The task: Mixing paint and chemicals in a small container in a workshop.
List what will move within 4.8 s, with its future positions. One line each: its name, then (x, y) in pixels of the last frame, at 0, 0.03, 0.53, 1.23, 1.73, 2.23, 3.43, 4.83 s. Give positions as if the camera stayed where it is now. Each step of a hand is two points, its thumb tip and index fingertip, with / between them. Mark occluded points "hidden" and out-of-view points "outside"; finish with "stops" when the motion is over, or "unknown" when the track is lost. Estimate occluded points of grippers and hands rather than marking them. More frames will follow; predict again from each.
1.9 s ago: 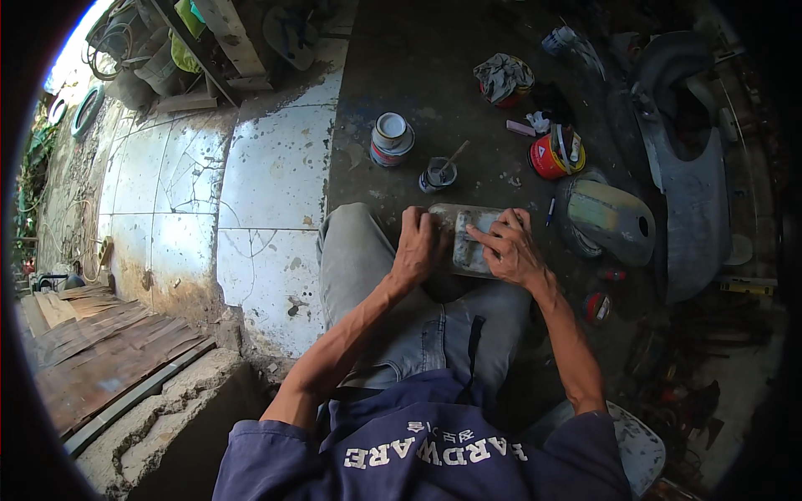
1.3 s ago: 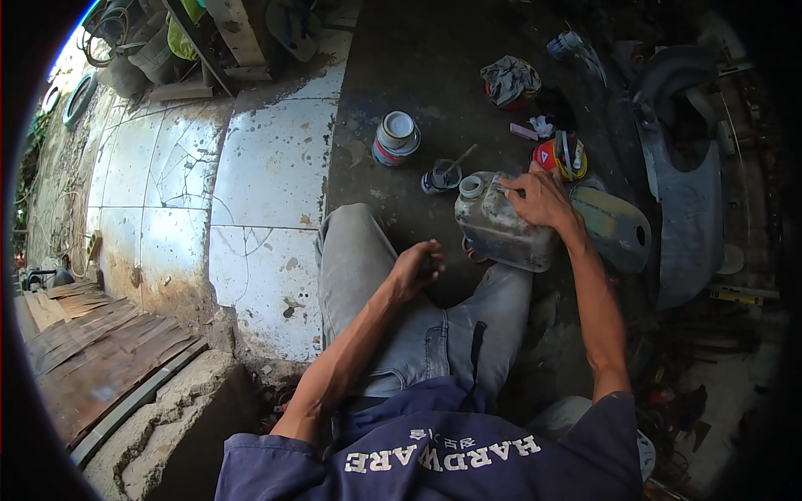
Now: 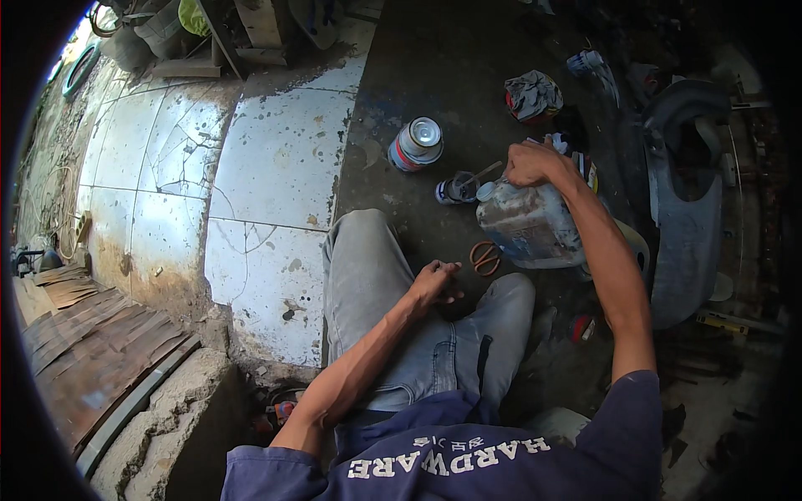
black jerrycan cap: (450, 286) (449, 286) (451, 286) (451, 286) (450, 285) (450, 286) (435, 275) hidden
left hand: (458, 264)/(454, 271) (458, 264)/(455, 271) (457, 264)/(455, 272) (455, 255)/(456, 273) (456, 258)/(456, 273) (456, 258)/(455, 273) (437, 250)/(443, 263) (442, 204)/(438, 182)
right hand: (517, 174)/(522, 175) (517, 173)/(522, 174) (516, 173)/(519, 173) (518, 174)/(520, 173) (519, 174)/(521, 173) (519, 176)/(521, 175) (568, 217)/(559, 195) (442, 191)/(475, 182)

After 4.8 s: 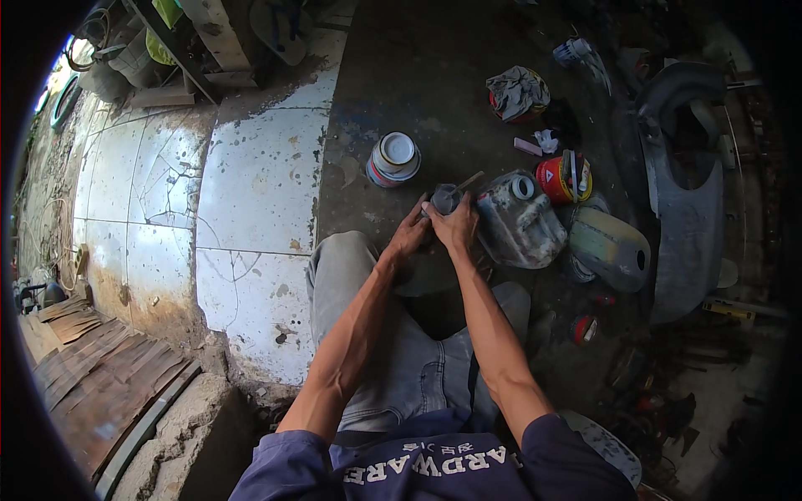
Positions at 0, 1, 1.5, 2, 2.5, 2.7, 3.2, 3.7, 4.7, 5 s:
clear plastic mixing cup: (446, 200) (557, 167) (539, 162) (454, 201) (444, 201) stops
wooden stirring stick: (467, 184) (594, 133) (574, 126) (471, 177) (458, 178) stops
left hand: (429, 218)/(425, 193) (413, 230)/(415, 227) (410, 221)/(414, 236) (404, 239)/(414, 254) (402, 239)/(412, 253) (404, 239)/(413, 252) (405, 235)/(414, 251) (403, 233)/(414, 249) stops
right hand: (429, 204)/(463, 192) (549, 170)/(571, 147) (528, 166)/(552, 142) (437, 206)/(461, 186) (430, 210)/(453, 187) (435, 210)/(466, 182) (549, 228)/(561, 203) (520, 217)/(531, 190) (483, 218)/(490, 196) (480, 216)/(487, 194)

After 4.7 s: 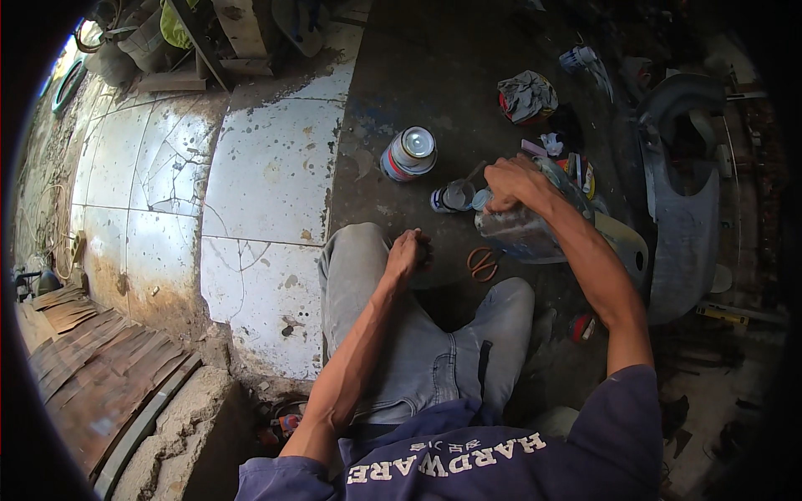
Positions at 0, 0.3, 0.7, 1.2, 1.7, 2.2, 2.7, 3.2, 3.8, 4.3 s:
paint-stained plastic jerrycan: (533, 222) (533, 219) (532, 219) (539, 215) (532, 198) (551, 201) stops
black jerrycan cap: (422, 252) (423, 251) (423, 251) (455, 240) (487, 215) (518, 192) (544, 171) (530, 166) (543, 173) (543, 175)
left hand: (416, 227)/(428, 239) (416, 227)/(428, 239) (415, 227)/(429, 240) (446, 214)/(459, 240) (534, 148)/(519, 145) (532, 191)/(543, 157) (430, 246)/(410, 217) (436, 221)/(419, 180) (453, 212)/(434, 184) (443, 213)/(436, 186)
right hand: (494, 213)/(500, 192) (491, 211)/(497, 190) (491, 212)/(498, 192) (539, 212)/(541, 174) (546, 202)/(553, 175) (560, 187)/(570, 165) (546, 154)/(553, 151) (519, 176)/(530, 165) (528, 175)/(556, 170) (451, 173)/(458, 165)

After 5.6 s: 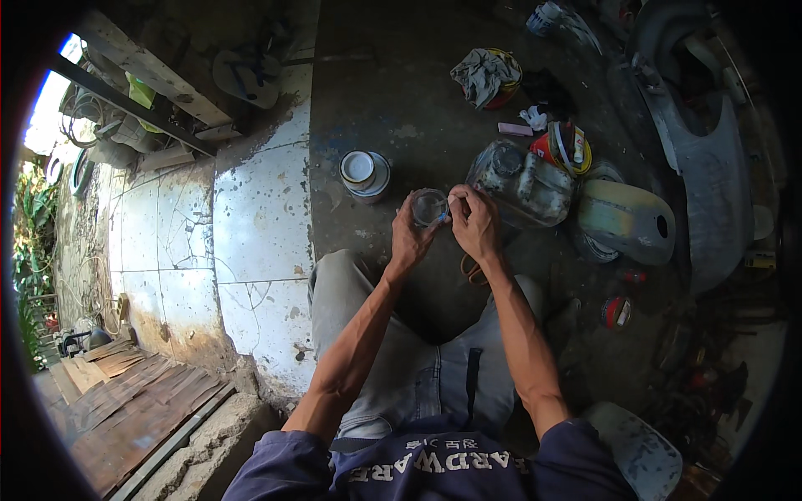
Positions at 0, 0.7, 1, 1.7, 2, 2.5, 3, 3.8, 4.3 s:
clear plastic mixing cup: (429, 208) (440, 266) (446, 282) (442, 271) (439, 279) (441, 287) stops
wooden stirring stick: (446, 208) (458, 286) (483, 293) (472, 295) (469, 309) (481, 313) (492, 324) (532, 350) (471, 344)
left hand: (446, 219)/(424, 192) (465, 270)/(440, 224) (473, 284)/(446, 231) (464, 270)/(443, 235) (457, 279)/(439, 246) (456, 284)/(439, 254) (458, 286)/(439, 256) (463, 286)/(439, 250) (461, 288)/(445, 257)
right hand: (455, 195)/(455, 194) (473, 244)/(471, 240) (487, 255)/(487, 250) (483, 248)/(484, 246) (477, 265)/(478, 262) (482, 276)/(483, 275) (493, 283)/(492, 280) (547, 305)/(548, 294) (470, 301)/(472, 293)

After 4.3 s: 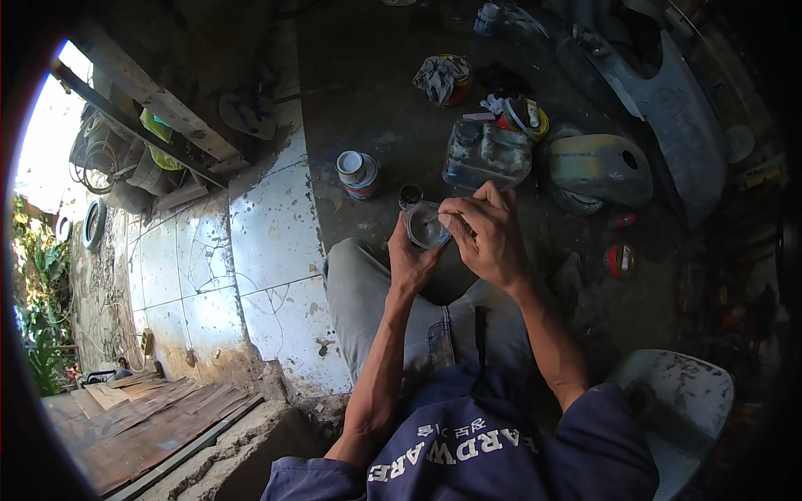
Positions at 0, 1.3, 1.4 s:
wooden stirring stick: (439, 219) (469, 210) (471, 208)
right hand: (446, 222)/(446, 214) (477, 206)/(478, 207) (481, 204)/(483, 205)

